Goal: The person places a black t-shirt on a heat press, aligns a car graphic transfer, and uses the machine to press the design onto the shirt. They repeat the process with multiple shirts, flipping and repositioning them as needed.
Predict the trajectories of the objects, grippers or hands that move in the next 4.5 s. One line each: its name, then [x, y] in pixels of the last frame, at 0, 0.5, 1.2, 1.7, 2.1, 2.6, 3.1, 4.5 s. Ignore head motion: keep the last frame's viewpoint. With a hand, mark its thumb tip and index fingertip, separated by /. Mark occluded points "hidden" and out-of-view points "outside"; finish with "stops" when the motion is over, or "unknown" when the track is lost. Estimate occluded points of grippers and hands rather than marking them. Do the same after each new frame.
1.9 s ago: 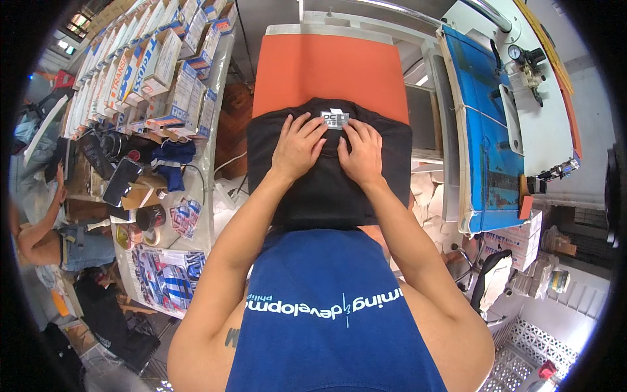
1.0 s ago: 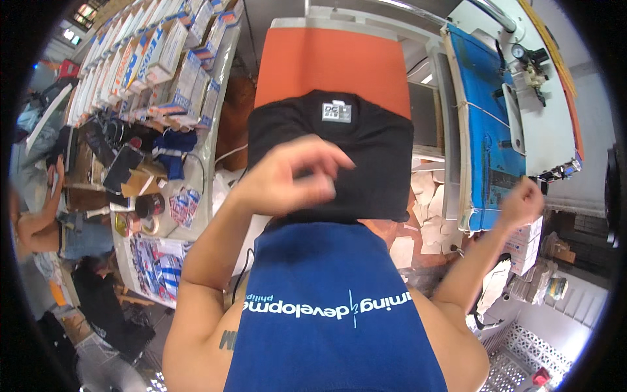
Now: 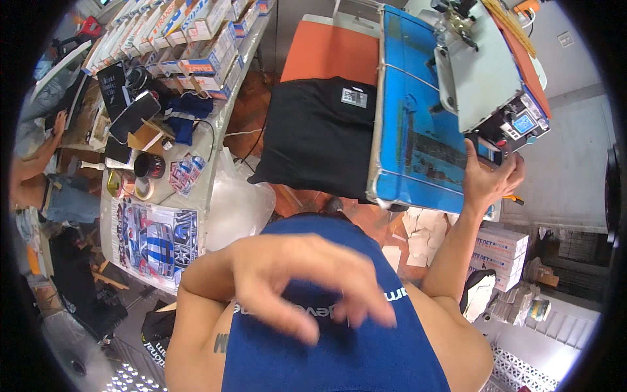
heat press head with blue platen: [446, 103] [354, 77] [351, 74] [361, 78] [377, 79] [375, 76] [377, 76] [365, 74]
left hand: [302, 337]/[375, 311] [246, 242]/[240, 234] [85, 232]/[91, 224] [263, 238]/[260, 238] [267, 254]/[263, 254] [272, 257]/[269, 256] [272, 271]/[270, 271] [254, 246]/[252, 247]
right hand: [471, 140]/[512, 144] [381, 106]/[454, 83] [385, 122]/[398, 107] [360, 112]/[377, 112] [358, 119]/[374, 109] [358, 126]/[374, 106] [359, 132]/[376, 102] [356, 117]/[380, 106]

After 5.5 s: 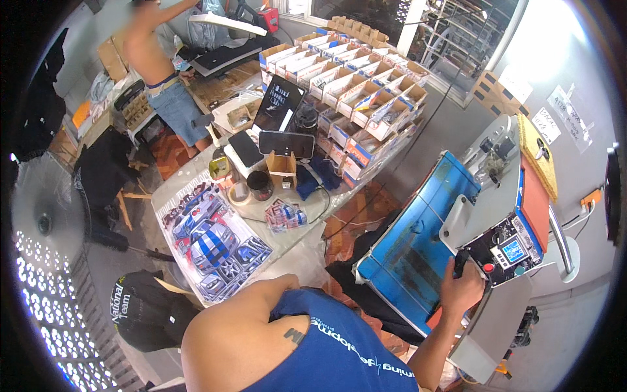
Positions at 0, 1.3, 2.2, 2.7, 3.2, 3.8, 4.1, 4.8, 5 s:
heat press head with blue platen: [460, 230] [467, 232] [490, 237] [493, 237] [492, 239] [508, 277] [518, 302] [525, 318] [522, 317]
right hand: [454, 260]/[464, 267] [452, 260]/[460, 269] [446, 260]/[454, 274] [445, 259]/[453, 274] [448, 264]/[454, 279] [505, 320]/[500, 329] [522, 333]/[514, 341] [525, 341]/[517, 350] [525, 344]/[520, 352]

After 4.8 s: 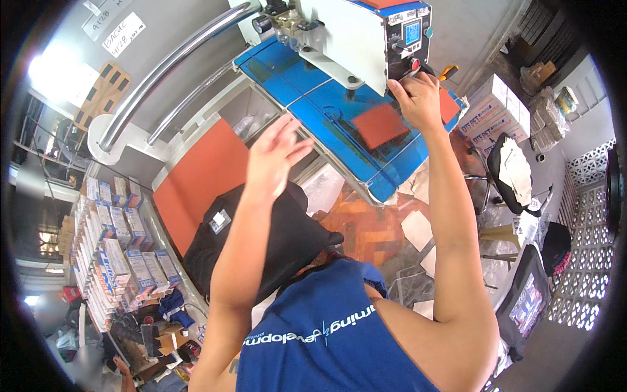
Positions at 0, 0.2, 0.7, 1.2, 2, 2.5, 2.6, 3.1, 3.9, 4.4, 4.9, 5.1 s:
black t-shirt: [269, 240] [269, 240] [263, 235] [264, 231] [252, 249] [266, 272] [268, 278] [215, 214] [247, 206] [254, 206] stops
heat press head with blue platen: [348, 78] [352, 80] [346, 59] stops
left hand: [283, 139]/[286, 127] [191, 213]/[191, 205] [183, 268]/[180, 265] [208, 240]/[201, 233] [165, 294]/[160, 292] [167, 329]/[163, 330] [165, 336]/[161, 336] [110, 247]/[111, 249] [154, 193]/[151, 190] [220, 299]/[227, 295] [227, 313]/[228, 310] [226, 309]/[227, 307]
right hand: [388, 83]/[401, 94] [397, 80]/[410, 87] [273, 175]/[278, 164] [244, 208]/[240, 188] [288, 177]/[291, 162] [329, 188]/[320, 182] [337, 195]/[327, 187] [240, 76]/[245, 68] [227, 111]/[234, 100] [324, 199]/[329, 203] [342, 209]/[341, 213] [341, 208]/[336, 209]

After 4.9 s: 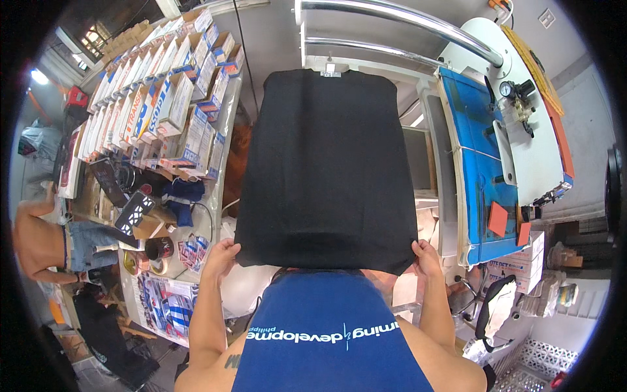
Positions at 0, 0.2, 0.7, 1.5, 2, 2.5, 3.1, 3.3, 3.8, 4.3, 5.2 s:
left hand: [239, 245]/[240, 242] [243, 241]/[244, 238] [244, 234]/[250, 234] [237, 233]/[244, 233] [252, 233]/[263, 233] [239, 118]/[258, 125] [238, 113]/[241, 113] [238, 110]/[246, 109] [258, 126]/[262, 133] [253, 225]/[259, 229] [203, 243]/[199, 239]
right hand: [413, 239]/[409, 241] [412, 239]/[406, 235] [412, 232]/[401, 229] [420, 234]/[415, 232] [407, 234]/[404, 234] [410, 127]/[391, 130] [416, 124]/[414, 128] [423, 123]/[417, 127] [403, 128]/[411, 134] [405, 230]/[398, 235] [372, 241]/[369, 237]

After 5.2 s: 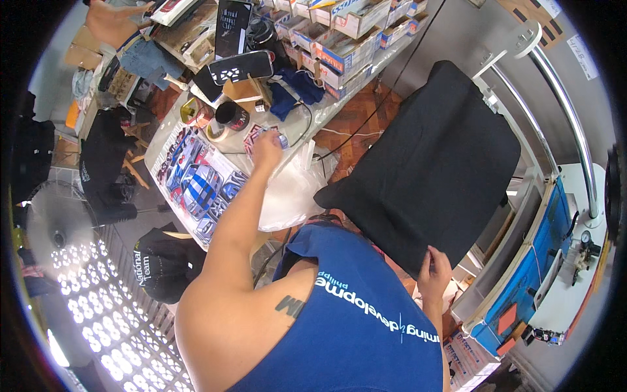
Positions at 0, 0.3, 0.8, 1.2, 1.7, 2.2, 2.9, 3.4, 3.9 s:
small car graphic transfer: [261, 140] [252, 142] [405, 205] [451, 233] [495, 170] [500, 159] [498, 159] [497, 158] hidden
left hand: [278, 142]/[276, 136] [259, 143]/[250, 136] [385, 195]/[396, 181] [470, 143]/[477, 141] [492, 131]/[496, 135] [472, 169]/[482, 161] [470, 164]/[480, 157] [470, 164]/[480, 156] unknown
right hand: [428, 257]/[429, 251] [429, 252]/[429, 247] [419, 233]/[420, 227] [449, 238]/[451, 239] [491, 178]/[495, 179] [493, 179]/[504, 176] [477, 179]/[490, 172] [477, 179]/[489, 172] [500, 193]/[486, 195]

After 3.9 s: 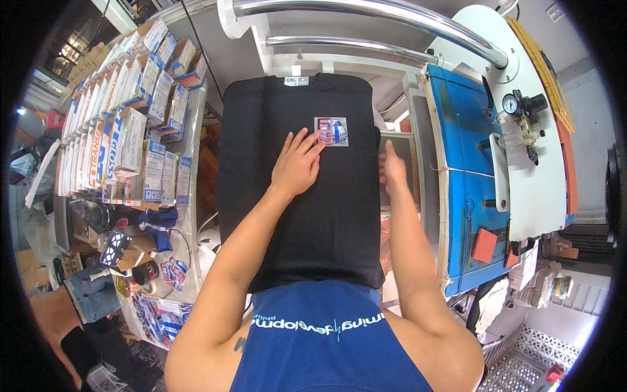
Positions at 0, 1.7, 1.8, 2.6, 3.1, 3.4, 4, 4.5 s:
heat press head with blue platen: [497, 165] [497, 165] [497, 165] [479, 168] [407, 199] [335, 200] [287, 322] hidden
right hand: [379, 142]/[370, 153] [372, 152]/[379, 150] [395, 162]/[400, 160] [499, 236]/[504, 235] [404, 264]/[487, 266] [348, 267]/[420, 264] [232, 335]/[217, 329] outside

